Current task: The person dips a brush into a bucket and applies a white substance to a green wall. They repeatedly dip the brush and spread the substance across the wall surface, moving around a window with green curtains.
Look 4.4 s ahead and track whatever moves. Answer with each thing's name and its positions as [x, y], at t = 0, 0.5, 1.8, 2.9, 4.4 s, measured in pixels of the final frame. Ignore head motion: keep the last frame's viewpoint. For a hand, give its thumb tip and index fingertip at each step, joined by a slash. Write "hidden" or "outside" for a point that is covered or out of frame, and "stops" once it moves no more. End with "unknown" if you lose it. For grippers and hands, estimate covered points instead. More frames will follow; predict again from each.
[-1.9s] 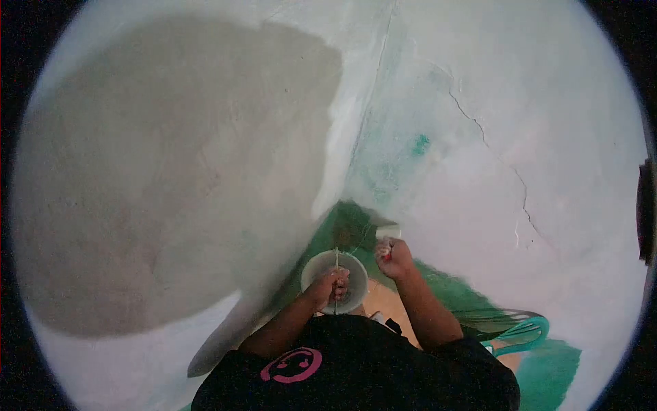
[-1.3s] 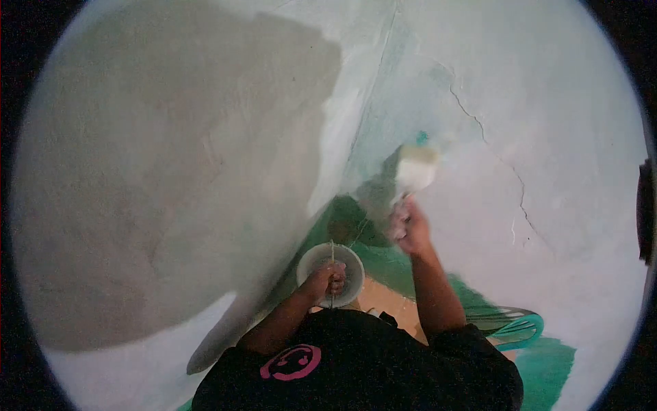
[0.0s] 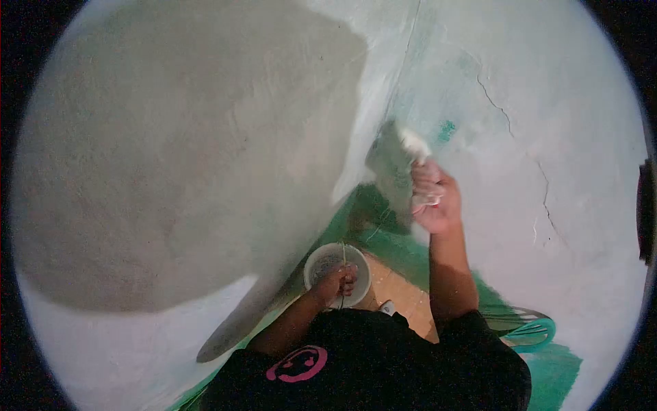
wide paint brush: [420, 154] [381, 203] [467, 81] [409, 113] [424, 124]
white plastic bucket: [338, 275] [342, 273] [342, 275] [333, 278] [393, 281]
left hand: [353, 267]/[349, 272] [351, 266]/[347, 271] [352, 264]/[349, 269] [344, 269]/[345, 274] [381, 274]/[381, 282]
right hand: [429, 165]/[429, 169] [379, 208]/[376, 215] [477, 110]/[462, 107] [392, 136]/[385, 141] [431, 152]/[420, 155]

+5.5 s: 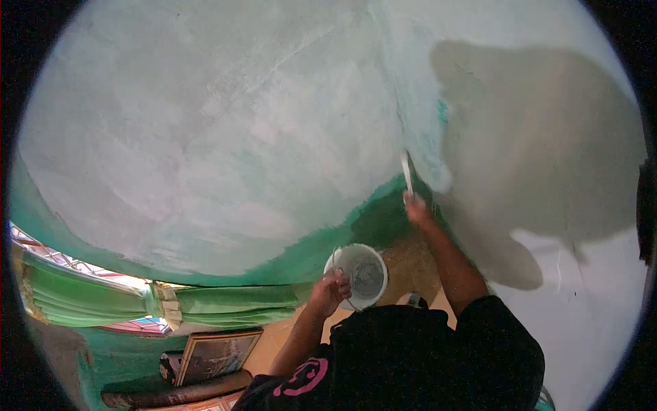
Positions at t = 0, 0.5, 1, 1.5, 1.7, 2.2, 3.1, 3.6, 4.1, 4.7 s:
wide paint brush: [409, 180] [377, 193] [360, 216] [348, 217] [356, 248] [326, 226] [327, 244] [317, 218] [313, 196] [324, 215]
white plastic bucket: [355, 276] [336, 285] [321, 293] [281, 301] [268, 301] [266, 300] [257, 300] [264, 294] [287, 288] [291, 287]
left hand: [337, 271]/[338, 278] [327, 279]/[326, 286] [311, 284]/[312, 290] [276, 290]/[279, 295] [265, 290]/[267, 295] [261, 289]/[263, 295] [253, 290]/[255, 294] [260, 285]/[264, 288] [274, 280]/[283, 281] [279, 279]/[283, 284]
right hand: [406, 195]/[408, 200] [386, 210]/[391, 212] [372, 226]/[378, 231] [359, 237]/[363, 236] [361, 260]/[368, 260] [337, 242]/[340, 248] [336, 255]/[346, 257] [329, 238]/[335, 242] [330, 224]/[329, 228] [342, 231]/[343, 237]

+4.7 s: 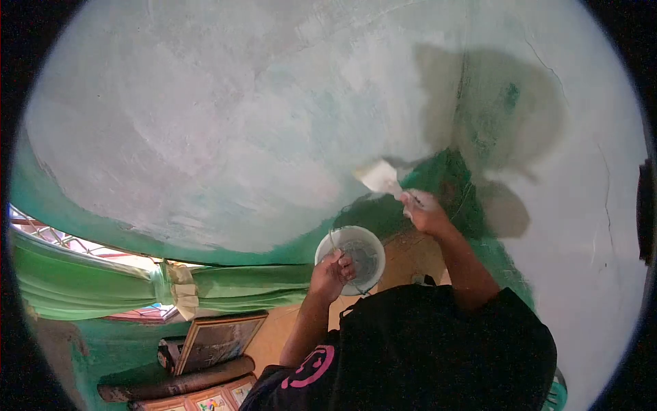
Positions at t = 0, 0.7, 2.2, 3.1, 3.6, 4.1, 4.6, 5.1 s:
wide paint brush: [384, 180] [381, 172] [332, 178] [300, 222] [279, 195] [264, 184] [303, 229] [320, 192]
white plastic bucket: [350, 260] [361, 254] [291, 288] [262, 300] [259, 300] [253, 302] [257, 298] [263, 290]
left hand: [336, 251]/[340, 256] [345, 247]/[348, 253] [282, 289]/[291, 287] [260, 298]/[268, 295] [255, 299]/[263, 297] [252, 299]/[259, 298] [256, 298]/[262, 295] [261, 292]/[270, 286]
right hand: [405, 197]/[402, 205] [406, 192]/[402, 198] [347, 215]/[342, 221] [312, 247]/[317, 245] [293, 232]/[306, 232] [278, 229]/[294, 205] [318, 247]/[322, 231] [339, 214]/[341, 198]

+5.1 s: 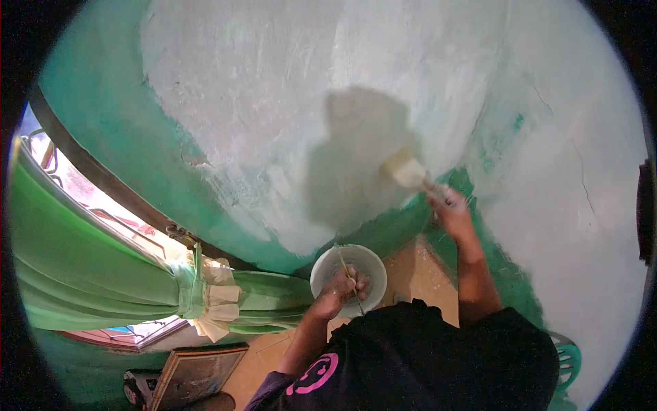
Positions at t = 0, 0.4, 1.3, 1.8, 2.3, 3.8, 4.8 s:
wide paint brush: [413, 176] [446, 130] [445, 155] [453, 129] [445, 152] [427, 181] [436, 155]
white plastic bucket: [348, 281] [380, 253] [423, 224] [424, 225] [428, 221] [428, 226] [417, 239]
left hand: [351, 281]/[353, 277] [379, 257]/[379, 256] [420, 235]/[417, 231] [423, 226]/[420, 226] [424, 226]/[421, 228] [423, 226]/[421, 227] [411, 242]/[410, 240]
right hand: [433, 193]/[431, 181] [472, 160]/[460, 154] [451, 179]/[448, 161] [461, 145]/[453, 139] [446, 160]/[445, 153] [430, 185]/[433, 185] [439, 163]/[446, 167]

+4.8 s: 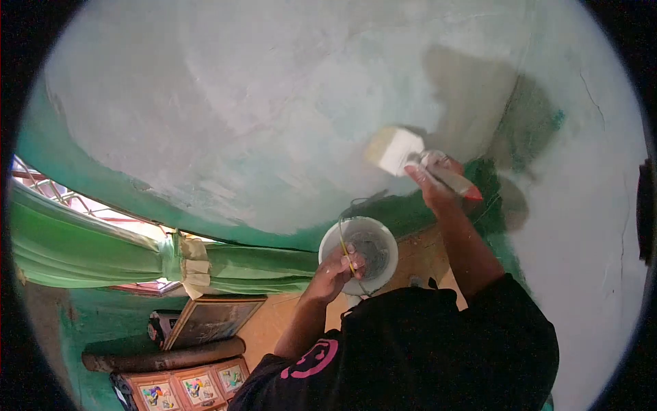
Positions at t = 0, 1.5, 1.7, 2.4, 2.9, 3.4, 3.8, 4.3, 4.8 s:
wide paint brush: [409, 156] [345, 213] [332, 191] [327, 193] [344, 219] [288, 191] [333, 243] [260, 141] [265, 223]
white plastic bucket: [358, 256] [259, 285] [252, 284] [261, 278] [273, 269] [260, 278] [259, 284] [249, 290] [249, 291]
left hand: [345, 259]/[353, 253] [259, 285]/[269, 279] [252, 287]/[262, 280] [260, 281]/[270, 275] [260, 277]/[273, 270] [253, 285]/[267, 277] [254, 290]/[266, 282] [248, 294]/[259, 286] [249, 294]/[260, 286]
right hand: [410, 167]/[421, 173] [349, 224]/[354, 221] [340, 208]/[347, 201] [342, 208]/[347, 196] [344, 226]/[347, 219] [288, 205]/[298, 185] [329, 244]/[330, 237] [250, 163]/[276, 120] [277, 237]/[263, 225]

